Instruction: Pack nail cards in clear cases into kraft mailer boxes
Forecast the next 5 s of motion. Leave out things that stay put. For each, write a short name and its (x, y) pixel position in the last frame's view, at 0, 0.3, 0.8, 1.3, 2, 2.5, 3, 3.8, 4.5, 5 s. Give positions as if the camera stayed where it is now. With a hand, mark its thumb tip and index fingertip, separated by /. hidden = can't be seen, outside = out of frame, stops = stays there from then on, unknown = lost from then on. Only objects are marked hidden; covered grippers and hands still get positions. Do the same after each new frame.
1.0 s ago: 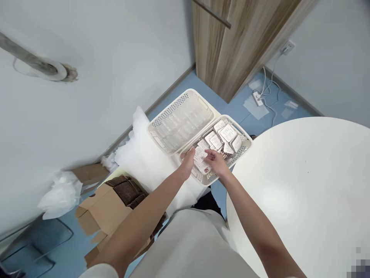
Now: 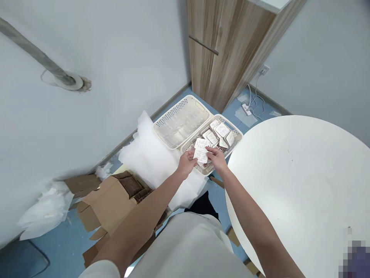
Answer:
white card with pink press-on nails: (201, 154) (201, 156) (199, 159) (218, 210) outside outside outside (304, 247) (240, 186) (237, 182)
left hand: (199, 160)/(196, 153) (198, 158)/(196, 151) (196, 164)/(193, 156) (210, 220)/(210, 220) outside/(296, 266) outside/(329, 273) outside/(334, 265) (303, 259)/(309, 236) (235, 192)/(241, 177) (233, 189)/(234, 173)
right hand: (206, 154)/(205, 148) (208, 146)/(206, 143) (209, 165)/(205, 155) (229, 226)/(225, 214) outside outside outside (308, 265)/(321, 245) (242, 197)/(249, 184) (237, 194)/(246, 181)

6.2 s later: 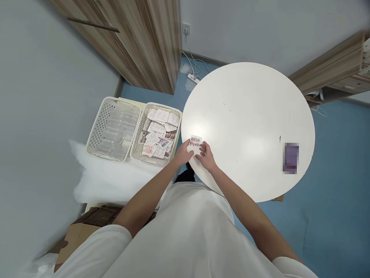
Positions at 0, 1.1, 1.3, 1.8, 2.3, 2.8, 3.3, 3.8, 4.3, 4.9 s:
clear hinged plastic case: hidden hidden hidden hidden hidden hidden (116, 153) (116, 156) (102, 189) (187, 230)
left hand: (192, 152)/(190, 139) (195, 188)/(192, 179) (194, 200)/(190, 189) (165, 231)/(162, 218) (146, 246)/(144, 229) (120, 187)/(116, 174) (119, 161)/(111, 149) (115, 162)/(105, 149) (106, 200)/(102, 189) (178, 240)/(179, 225)
right hand: (196, 156)/(203, 142) (217, 198)/(213, 188) (220, 202)/(216, 193) (192, 209)/(189, 200) (173, 210)/(171, 200) (134, 160)/(132, 154) (124, 156)/(127, 153) (122, 154)/(119, 150) (100, 189)/(101, 177) (203, 240)/(200, 222)

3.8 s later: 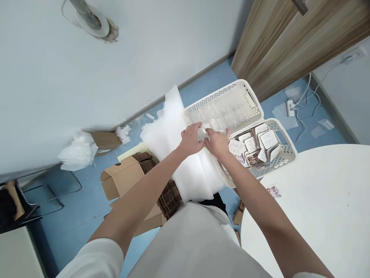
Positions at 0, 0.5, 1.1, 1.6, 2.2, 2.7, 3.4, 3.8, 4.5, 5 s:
clear hinged plastic case: (202, 134) (199, 175) outside outside outside outside outside outside outside outside
left hand: (200, 141)/(203, 123) (194, 187)/(192, 169) outside outside outside outside outside outside outside outside
right hand: (207, 137)/(206, 131) (213, 185)/(210, 166) outside outside outside outside outside outside outside outside

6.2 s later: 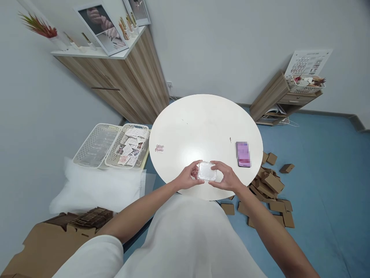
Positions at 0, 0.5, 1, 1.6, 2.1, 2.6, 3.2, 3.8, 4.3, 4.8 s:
clear hinged plastic case: (206, 171) (206, 170) (205, 170) (202, 167) (203, 169) (203, 166) (204, 158) stops
left hand: (204, 183)/(204, 162) (203, 182)/(201, 162) (201, 186)/(200, 167) (200, 183)/(196, 166) (198, 182)/(197, 168) (198, 180)/(195, 169) (198, 176)/(195, 164) (159, 161)/(159, 155) (155, 154)/(158, 144) (155, 154)/(158, 145)
right hand: (211, 183)/(211, 170) (211, 182)/(210, 170) (213, 159)/(209, 164) (213, 172)/(210, 168) (209, 175)/(208, 171) (209, 175)/(210, 171) (210, 172)/(210, 166) (190, 165)/(192, 164) (163, 155)/(166, 145) (164, 155)/(167, 146)

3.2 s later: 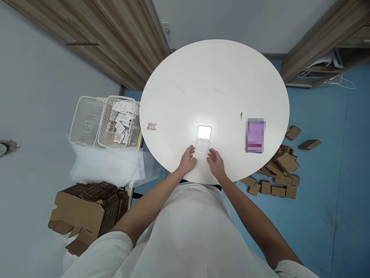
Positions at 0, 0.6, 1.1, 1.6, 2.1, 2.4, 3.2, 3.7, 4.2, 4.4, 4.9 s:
white card with pink press-on nails: (151, 126) (151, 126) (151, 126) (152, 128) (170, 140) (196, 148) (202, 147) (202, 147) (199, 152) (194, 154) (180, 171)
clear hinged plastic case: (203, 140) (203, 140) (203, 140) (203, 140) (203, 140) (203, 140) (203, 140) (203, 139) (200, 145) (195, 146) (183, 161)
left hand: (195, 159)/(193, 145) (151, 142)/(151, 134) (148, 132)/(150, 120) (147, 133)/(150, 122) (166, 146)/(168, 134) (191, 154)/(194, 142) (196, 153)/(200, 141) (197, 154)/(195, 140) (193, 154)/(193, 146) (188, 156)/(189, 147) (171, 169)/(176, 158)
right hand: (209, 157)/(210, 149) (184, 149)/(188, 147) (156, 134)/(160, 122) (157, 134)/(160, 124) (174, 147)/(177, 132) (200, 157)/(203, 142) (207, 154)/(208, 141) (207, 154)/(211, 140) (203, 157)/(205, 145) (200, 157)/(202, 146) (194, 160)/(191, 153)

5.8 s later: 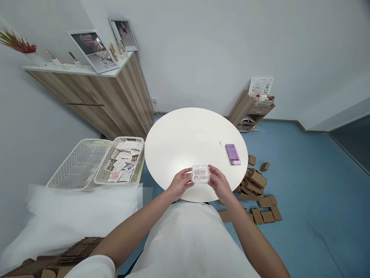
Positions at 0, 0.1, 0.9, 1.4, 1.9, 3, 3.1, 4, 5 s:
white card with pink press-on nails: (200, 175) (200, 174) (208, 172) (211, 170) (204, 169) (157, 159) stops
clear hinged plastic case: (200, 174) (200, 173) (209, 171) (211, 169) (204, 169) (157, 158) stops
left hand: (193, 175)/(193, 170) (193, 175)/(193, 169) (206, 177)/(205, 182) (209, 175)/(207, 182) (201, 175)/(198, 170) (156, 165)/(153, 159) (157, 165)/(153, 158) (161, 183)/(158, 179) (135, 238)/(130, 229)
right hand: (211, 174)/(208, 166) (211, 174)/(208, 168) (216, 174)/(215, 167) (217, 171)/(216, 165) (210, 171)/(208, 164) (160, 162)/(164, 155) (161, 162)/(164, 155) (174, 181)/(173, 176) (161, 212)/(158, 205)

